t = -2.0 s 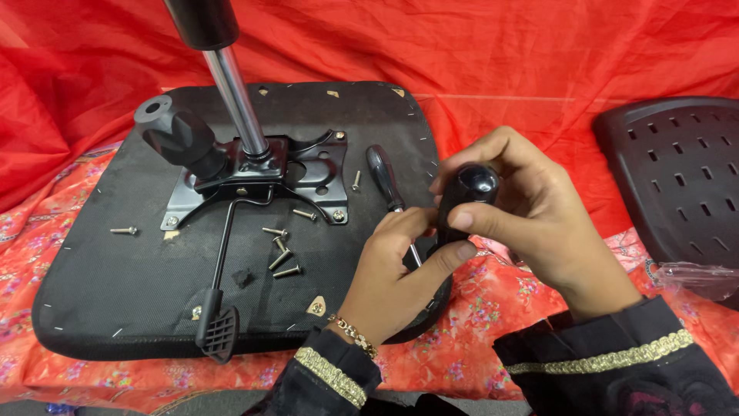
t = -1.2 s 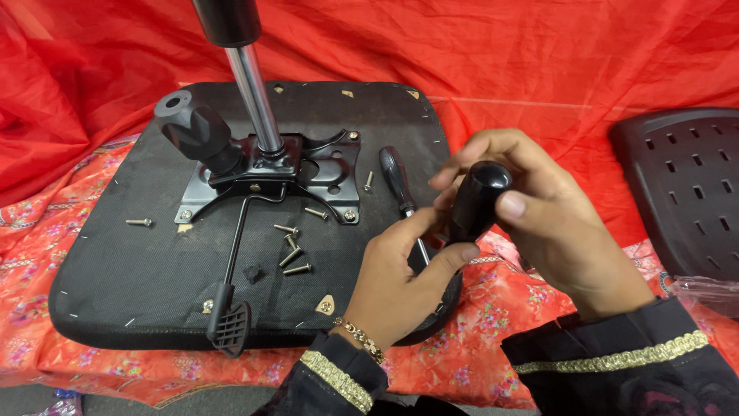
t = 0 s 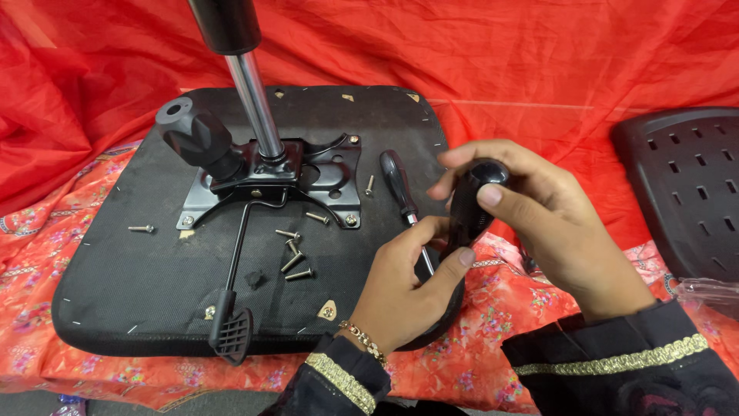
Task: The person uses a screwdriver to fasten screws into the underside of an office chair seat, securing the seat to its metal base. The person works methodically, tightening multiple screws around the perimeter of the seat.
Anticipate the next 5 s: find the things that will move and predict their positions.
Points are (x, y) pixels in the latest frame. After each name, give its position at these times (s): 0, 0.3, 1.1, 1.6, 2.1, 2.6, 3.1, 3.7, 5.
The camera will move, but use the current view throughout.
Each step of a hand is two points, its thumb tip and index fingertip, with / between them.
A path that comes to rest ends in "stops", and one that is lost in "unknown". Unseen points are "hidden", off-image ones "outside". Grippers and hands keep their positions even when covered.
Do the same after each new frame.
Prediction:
left hand: (470, 255)/(466, 235) (486, 263)/(475, 234) (479, 257)/(458, 219) (471, 251)/(460, 232) (480, 256)/(466, 231) (481, 255)/(459, 228) (477, 250)/(466, 228) (485, 242)/(461, 211) (456, 223)/(469, 211)
right hand: (486, 201)/(461, 170) (469, 203)/(465, 174) (494, 199)/(477, 154) (500, 185)/(465, 157) (491, 196)/(476, 159) (500, 189)/(465, 150) (484, 184)/(471, 153) (492, 169)/(457, 159) (508, 169)/(477, 140)

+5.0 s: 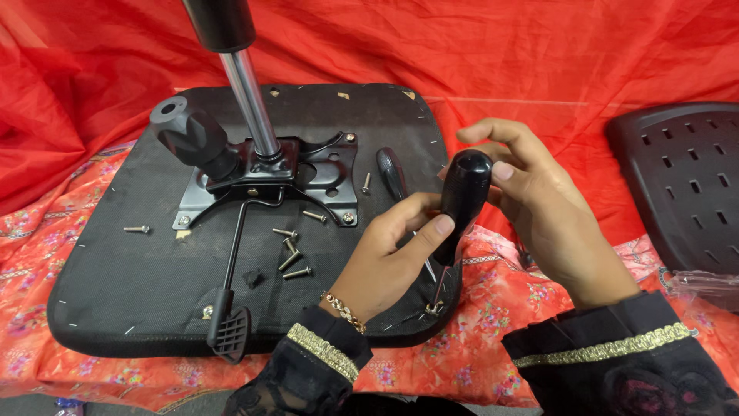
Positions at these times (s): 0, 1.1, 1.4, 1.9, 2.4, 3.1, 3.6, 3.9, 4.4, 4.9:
black ribbed-handle screwdriver: (455, 222) (457, 221) (463, 217) (469, 217) (466, 223) (460, 226) (466, 216) (454, 220) (456, 221) (458, 198)
silver screw: (433, 307) (427, 309) (431, 306) (430, 309) (432, 305) (434, 301) (438, 296) (438, 298) (439, 299) (444, 294)
left hand: (449, 221)/(462, 208) (472, 235)/(462, 201) (472, 231)/(471, 212) (480, 234)/(470, 212) (481, 239)/(464, 202) (435, 314)/(422, 296) (435, 309)/(420, 299) stops
right hand: (500, 166)/(469, 137) (477, 187)/(469, 159) (477, 192)/(468, 161) (492, 176)/(464, 165) (446, 186)/(465, 180) (455, 195)/(481, 168) (489, 166)/(470, 140) (452, 188)/(454, 147) (422, 190)/(461, 155) (422, 160)/(458, 167)

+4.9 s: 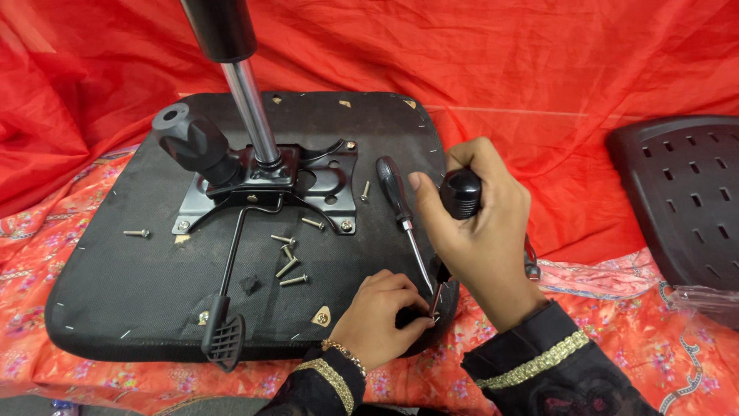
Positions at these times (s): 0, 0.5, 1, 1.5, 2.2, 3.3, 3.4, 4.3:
black ribbed-handle screwdriver: (455, 215) (480, 221) (477, 228) (474, 228) (471, 221) (515, 152) (514, 146) (488, 94)
silver screw: (293, 280) (293, 280) (293, 280) (301, 281) (311, 282) (403, 151) (401, 142) (388, 97)
left hand: (429, 323)/(421, 316) (430, 314)/(425, 307) (354, 263)/(360, 244) (305, 271)/(285, 242) (314, 286)/(307, 274) (401, 165)/(396, 157) (400, 155)/(393, 148) (385, 109)/(383, 101)
right hand: (419, 175)/(455, 183) (458, 165)/(491, 172) (469, 175)/(511, 170) (458, 179)/(504, 173) (456, 169)/(490, 162) (570, 102)/(548, 124) (568, 95)/(551, 120) (509, 83)/(530, 77)

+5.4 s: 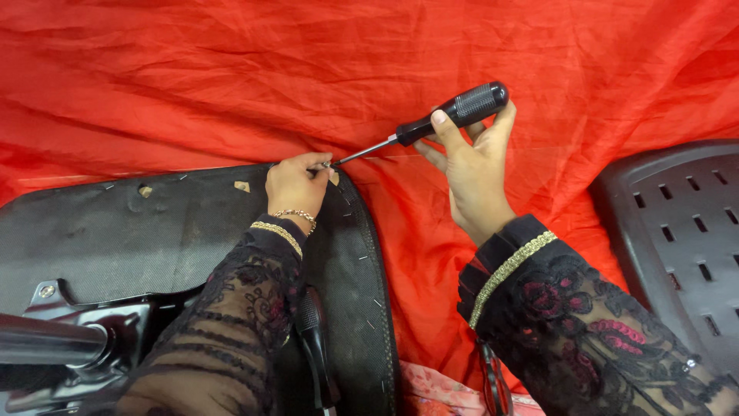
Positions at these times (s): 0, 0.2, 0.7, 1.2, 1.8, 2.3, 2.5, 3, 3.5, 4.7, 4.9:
black ribbed-handle screwdriver: (423, 128) (414, 126) (403, 120) (393, 118) (386, 107) (372, 89) (366, 83) (360, 81) (346, 79) (332, 75) (339, 72)
left hand: (331, 169)/(328, 155) (333, 173)/(330, 159) (339, 170)/(335, 165) (339, 170)/(334, 162) (341, 169)/(335, 163) (340, 166)/(333, 164) (335, 165)/(332, 158) (343, 164)/(330, 150) (335, 164)/(329, 157) (347, 161)/(334, 157) (338, 160)/(333, 154)
right hand: (437, 118)/(482, 91) (424, 116)/(468, 85) (408, 117)/(453, 70) (395, 118)/(440, 61) (385, 102)/(421, 42) (371, 77)/(405, 9) (368, 68)/(388, 3) (353, 80)/(371, 1) (336, 77)/(346, 24) (314, 92)/(321, 68) (332, 81)/(331, 58)

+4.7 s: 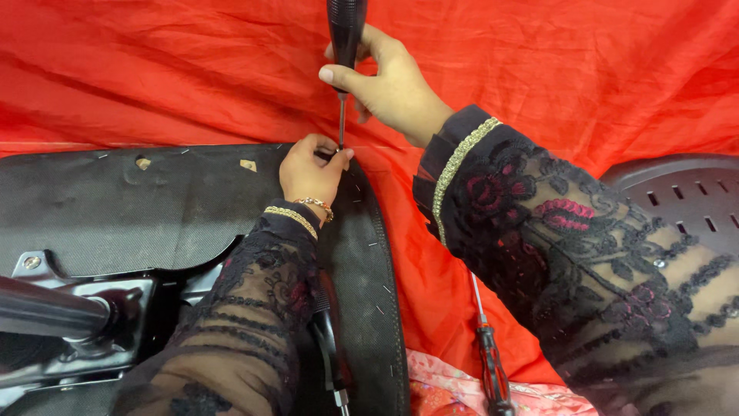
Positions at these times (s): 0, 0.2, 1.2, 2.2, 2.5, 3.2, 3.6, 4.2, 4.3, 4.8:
black ribbed-handle screwdriver: (344, 60) (351, 58) (342, 55) (345, 57) (331, 58) (346, 61) (353, 59) (361, 59) stops
left hand: (349, 153)/(336, 148) (340, 152)/(336, 146) (348, 153)/(330, 145) (339, 151)/(340, 145) (355, 148)/(339, 137) (348, 148)/(341, 142) (340, 152)/(333, 136) (347, 150)/(347, 144) (346, 149)/(344, 143) (342, 150)/(343, 135)
right hand: (326, 75)/(333, 53) (344, 67)/(344, 45) (322, 86)/(324, 49) (340, 69)/(344, 52) (324, 84)/(313, 42) (339, 77)/(344, 32) (331, 74)/(340, 50) (325, 71)/(349, 41) (339, 64)/(347, 42) (330, 67)/(357, 57)

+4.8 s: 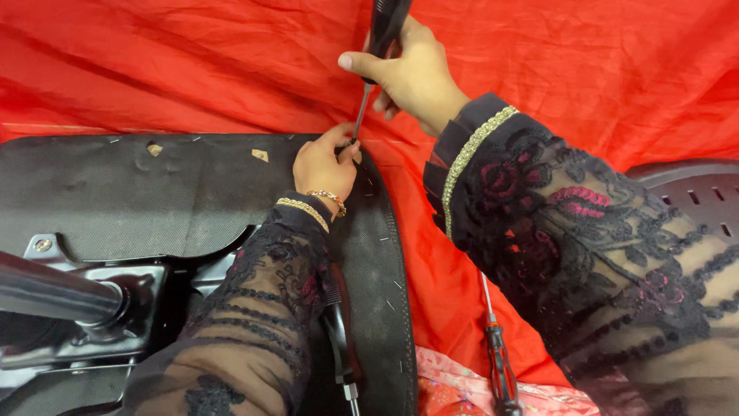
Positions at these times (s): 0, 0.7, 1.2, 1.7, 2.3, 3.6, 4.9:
black ribbed-handle screwdriver: (378, 50) (351, 51) (367, 54) (373, 57) (376, 50) (358, 53) (355, 57)
left hand: (354, 145)/(355, 130) (357, 147)/(356, 139) (356, 148)/(348, 141) (344, 99)/(350, 70) (379, 53)/(363, 42) (367, 65)/(348, 37) (364, 74)/(349, 58)
right hand: (346, 61)/(374, 51) (338, 80)/(355, 70) (333, 75)/(378, 55) (347, 76)/(360, 67) (361, 87)/(356, 68) (352, 84)/(360, 74) (361, 89)/(357, 81)

